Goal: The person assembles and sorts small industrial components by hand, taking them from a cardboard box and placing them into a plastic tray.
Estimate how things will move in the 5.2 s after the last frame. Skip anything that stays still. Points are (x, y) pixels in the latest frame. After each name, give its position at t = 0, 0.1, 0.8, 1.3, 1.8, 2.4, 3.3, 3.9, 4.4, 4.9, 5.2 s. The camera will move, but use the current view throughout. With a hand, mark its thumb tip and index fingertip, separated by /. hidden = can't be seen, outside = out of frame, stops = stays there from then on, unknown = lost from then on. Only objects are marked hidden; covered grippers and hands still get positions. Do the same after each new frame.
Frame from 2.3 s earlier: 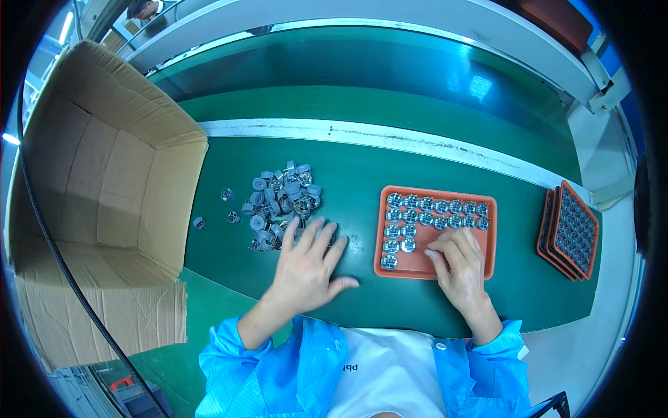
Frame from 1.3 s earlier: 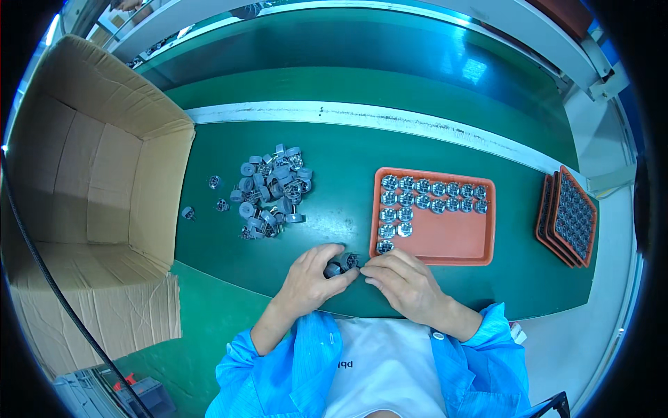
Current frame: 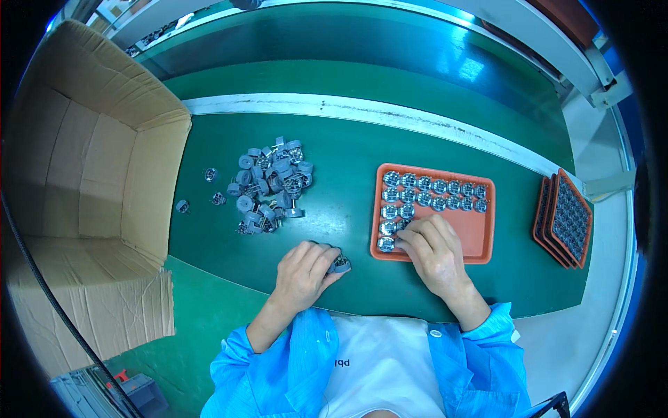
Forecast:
handful of grey plug components: (336, 264) (341, 268) (352, 256) (374, 274) (375, 274) (377, 273) (368, 258) (394, 293) hidden hidden hidden
round grey plug component: hidden hidden (346, 272) (381, 264) (417, 260) (423, 228) stops
round grey plug component: hidden hidden hidden hidden hidden hidden hidden hidden (394, 262) (401, 277) (439, 237)
left hand: (342, 274)/(336, 251) (346, 280)/(343, 260) (338, 225)/(372, 224) (377, 257)/(391, 231) (387, 275)/(395, 258) (395, 276)/(383, 234) (357, 250)/(375, 238) (382, 281)/(402, 286) (392, 274)/(396, 249) (401, 290)/(400, 265) (347, 255)/(330, 228)
right hand: (406, 247)/(406, 236) (393, 260)/(397, 248) (426, 216)/(428, 212) (385, 282)/(388, 262) (418, 259)/(421, 253) (403, 264)/(414, 255) (415, 255)/(420, 244) (410, 287)/(409, 283) (441, 216)/(445, 211) (400, 277)/(408, 271) (438, 238)/(440, 234)

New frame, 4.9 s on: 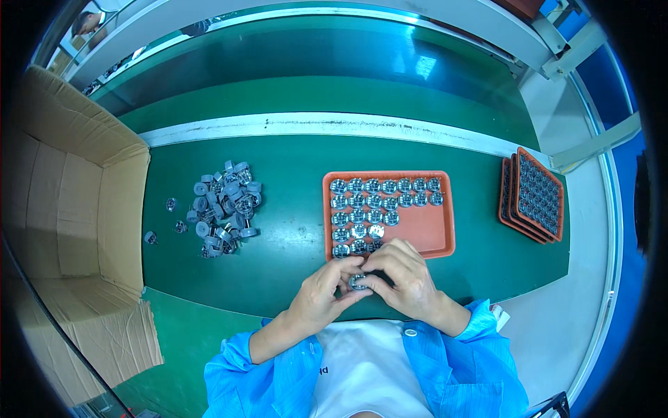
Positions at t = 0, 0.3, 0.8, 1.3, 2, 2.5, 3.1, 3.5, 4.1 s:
round grey plug component: (357, 282) (393, 237) (395, 233) (392, 232) stops
handful of grey plug components: hidden hidden (211, 230) (203, 222) (177, 220) (200, 219) (218, 255) (337, 277) (327, 280)
left hand: (367, 294)/(359, 269) (307, 266)/(285, 242) (248, 241)/(211, 221) (226, 232)/(199, 205) (182, 223)/(165, 209) (202, 228)/(195, 210) (228, 246)/(219, 239) (334, 293)/(338, 270) (332, 301)/(334, 292)
right hand: (361, 281)/(367, 274) (396, 237)/(398, 232) (402, 231)/(410, 224) (382, 232)/(382, 223) (460, 204)/(457, 190) (441, 207)/(443, 188) (422, 250)/(434, 223) (358, 297)/(355, 277) (390, 293)/(389, 282)

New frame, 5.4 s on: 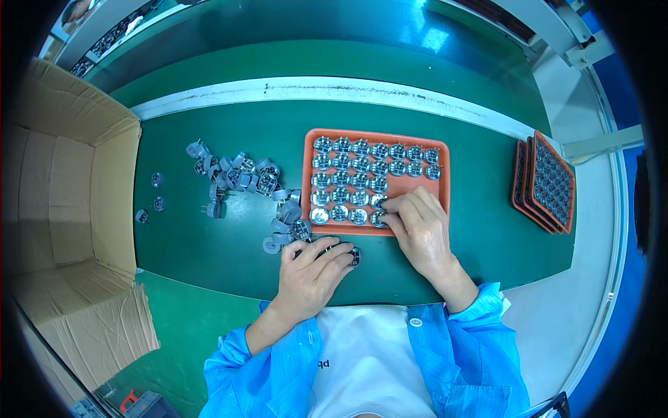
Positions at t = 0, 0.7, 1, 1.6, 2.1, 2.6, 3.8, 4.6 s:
handful of grey plug components: (334, 251) (322, 264) (317, 269) (310, 272) (302, 261) (263, 241) (363, 274) (352, 242)
round grey plug component: hidden (358, 272) (405, 194) (394, 184) stops
round grey plug component: hidden hidden hidden hidden hidden hidden (392, 259) (389, 196)
left hand: (348, 267)/(349, 257) (337, 266)/(338, 254) (337, 274)/(332, 254) (339, 291)/(310, 254) (316, 275)/(301, 249) (282, 244)/(264, 230) (387, 269)/(381, 269) (353, 250)/(359, 225)
right hand: (386, 218)/(389, 210) (365, 275)/(362, 263) (409, 198)/(411, 196) (319, 287)/(315, 257) (321, 285)/(312, 260) (330, 280)/(317, 266) (394, 267)/(391, 243) (396, 206)/(392, 189)

